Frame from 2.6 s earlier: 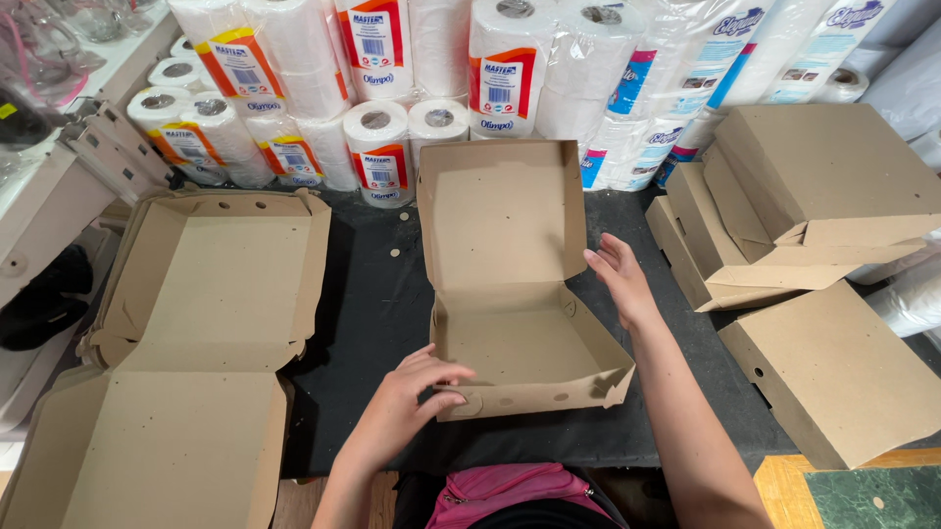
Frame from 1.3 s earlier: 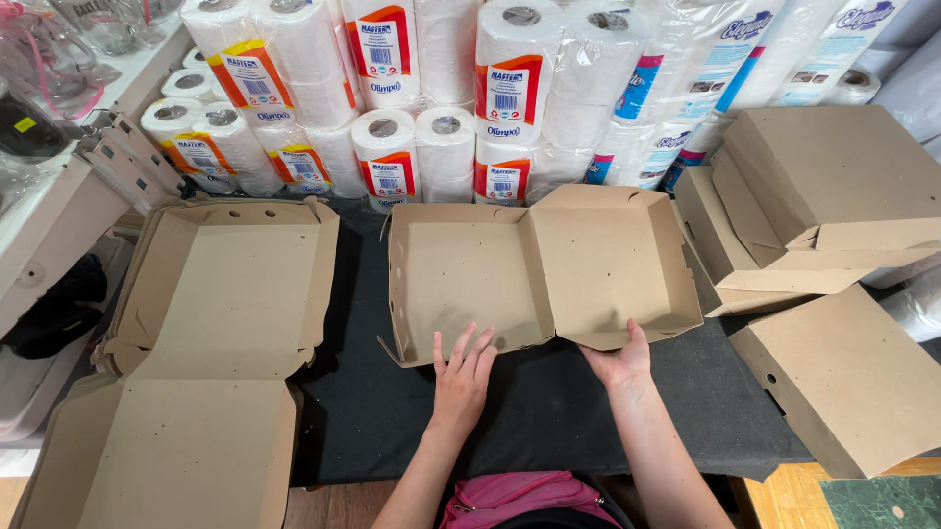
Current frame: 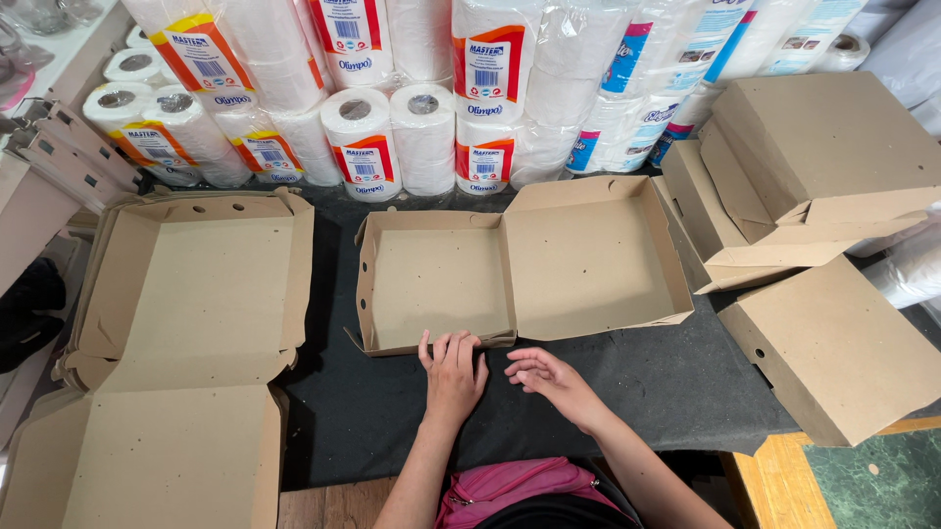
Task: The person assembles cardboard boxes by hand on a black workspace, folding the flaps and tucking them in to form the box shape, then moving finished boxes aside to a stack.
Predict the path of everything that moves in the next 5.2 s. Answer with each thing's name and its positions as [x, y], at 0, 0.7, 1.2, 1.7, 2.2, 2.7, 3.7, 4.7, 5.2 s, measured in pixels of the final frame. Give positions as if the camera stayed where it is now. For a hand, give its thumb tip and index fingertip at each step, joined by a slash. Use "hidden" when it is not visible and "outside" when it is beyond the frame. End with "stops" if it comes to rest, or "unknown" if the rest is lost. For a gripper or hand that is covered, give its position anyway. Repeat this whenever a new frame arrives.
brown cardboard pizza box: [512, 273] [511, 271] [511, 275] [474, 274] [467, 278] [469, 281] [467, 277] [521, 225] [470, 194]
left hand: [479, 355]/[477, 347] [479, 355]/[478, 345] [469, 351]/[475, 343] [424, 348]/[437, 350] [509, 358]/[513, 344] [505, 359]/[513, 336] [515, 360]/[502, 329] [501, 105]/[481, 102] [329, 290]/[359, 250]
right hand: [525, 368]/[511, 353] [502, 346]/[488, 343] [544, 357]/[534, 342] [563, 335]/[558, 331] [582, 343]/[590, 321] [609, 325]/[610, 318] [631, 291]/[658, 263] [637, 323]/[644, 291] [525, 373]/[530, 354]

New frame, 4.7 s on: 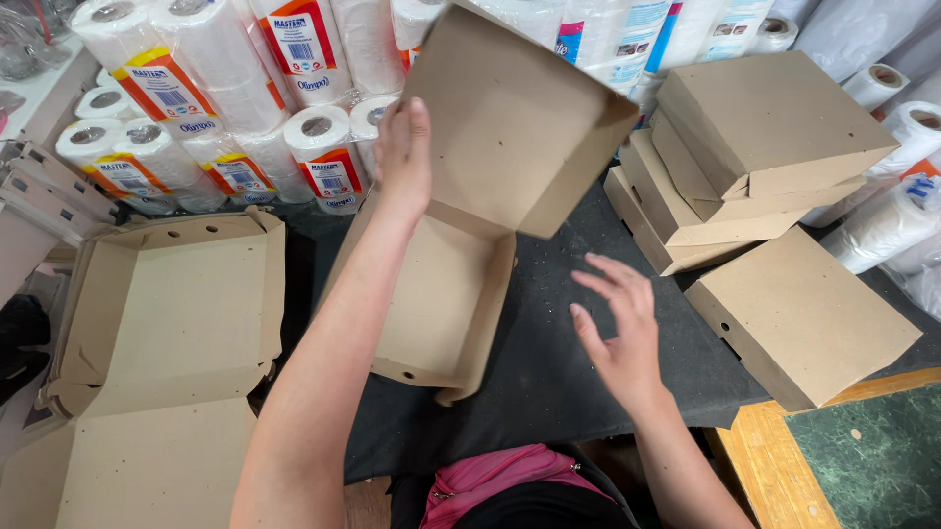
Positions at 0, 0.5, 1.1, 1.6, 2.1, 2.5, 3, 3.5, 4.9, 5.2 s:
brown cardboard pizza box: [470, 220] [419, 195] [433, 268] [433, 268] [437, 264] [481, 275] [481, 272] [482, 274] [412, 325] [244, 376]
left hand: [432, 109]/[423, 109] [279, 291]/[317, 257] [425, 336]/[420, 326] [456, 318]/[459, 317] [460, 323]/[463, 312] [438, 345]/[437, 348] [349, 367]/[348, 357] [330, 367]/[334, 366] outside/[221, 502] unknown
right hand: [582, 301]/[584, 270] [491, 362]/[495, 344] [540, 321]/[532, 325] [544, 319]/[534, 326] [543, 320]/[530, 327] [604, 319]/[591, 325] [461, 347]/[454, 352] [449, 341]/[444, 353] [572, 297]/[576, 270] [400, 266]/[398, 238]

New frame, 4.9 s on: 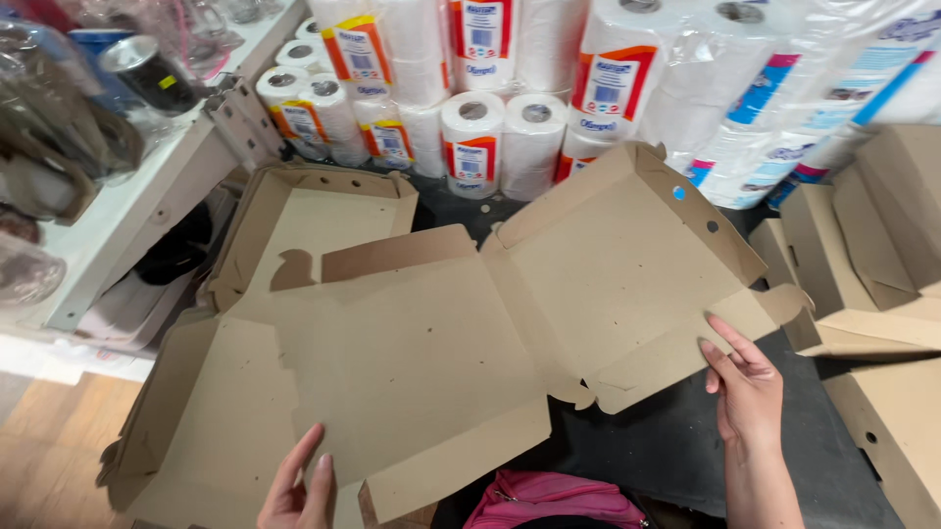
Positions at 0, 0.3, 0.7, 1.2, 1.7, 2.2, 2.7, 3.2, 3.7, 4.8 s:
brown cardboard pizza box: [518, 320] [346, 324] [247, 340] [261, 345] [273, 342] [288, 330] stops
brown cardboard pizza box: [897, 441] [897, 441] [897, 441] [897, 441] [897, 441] [897, 441] [897, 441] [897, 441] outside [599, 258]
right hand: [698, 343]/[710, 317] [531, 263]/[534, 234] [393, 240]/[385, 219] [322, 405]/[304, 355] [320, 411]/[305, 356] [389, 385]/[376, 342] [780, 453]/[788, 435] outside outside [664, 293]/[684, 234]

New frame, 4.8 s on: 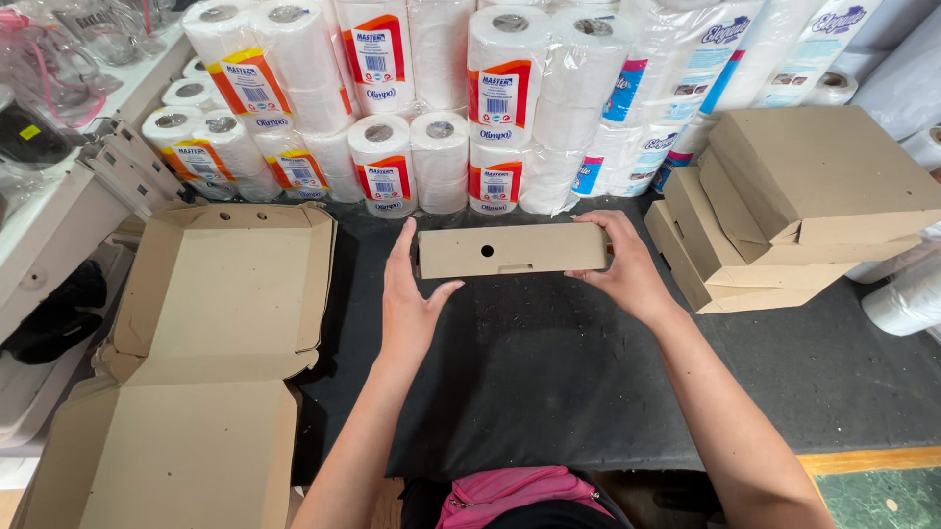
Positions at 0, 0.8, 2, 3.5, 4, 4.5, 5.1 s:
brown cardboard pizza box: [512, 250] [511, 256] [505, 238] [507, 259] [507, 259] [506, 291] [560, 270]
left hand: [468, 288]/[431, 234] [511, 301]/[509, 251] [467, 301]/[441, 249] [445, 294]/[444, 306] [413, 290]/[419, 308] [447, 401]/[446, 406] [454, 362]/[449, 351]
right hand: [572, 273]/[579, 218] [561, 284]/[577, 224] [596, 257]/[583, 246] [633, 263]/[614, 295] [651, 270]/[626, 302] [573, 236]/[590, 228] [662, 291]/[639, 285]

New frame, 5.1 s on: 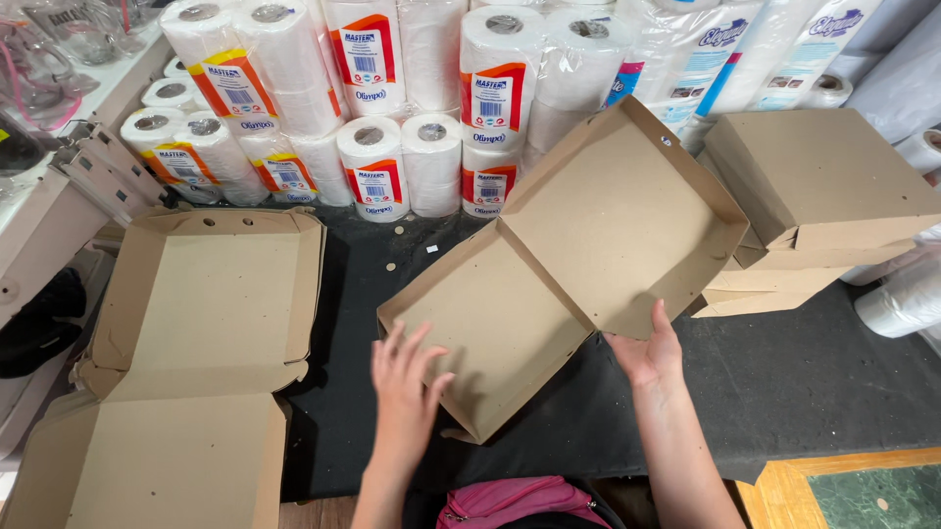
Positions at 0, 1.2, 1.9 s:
brown cardboard pizza box: [556, 276] [528, 292] [530, 290]
left hand: [448, 373]/[443, 362] [496, 395]/[486, 351] [495, 394]/[486, 350]
right hand: [659, 296]/[635, 289] [511, 382]/[507, 359] [506, 372]/[504, 362]

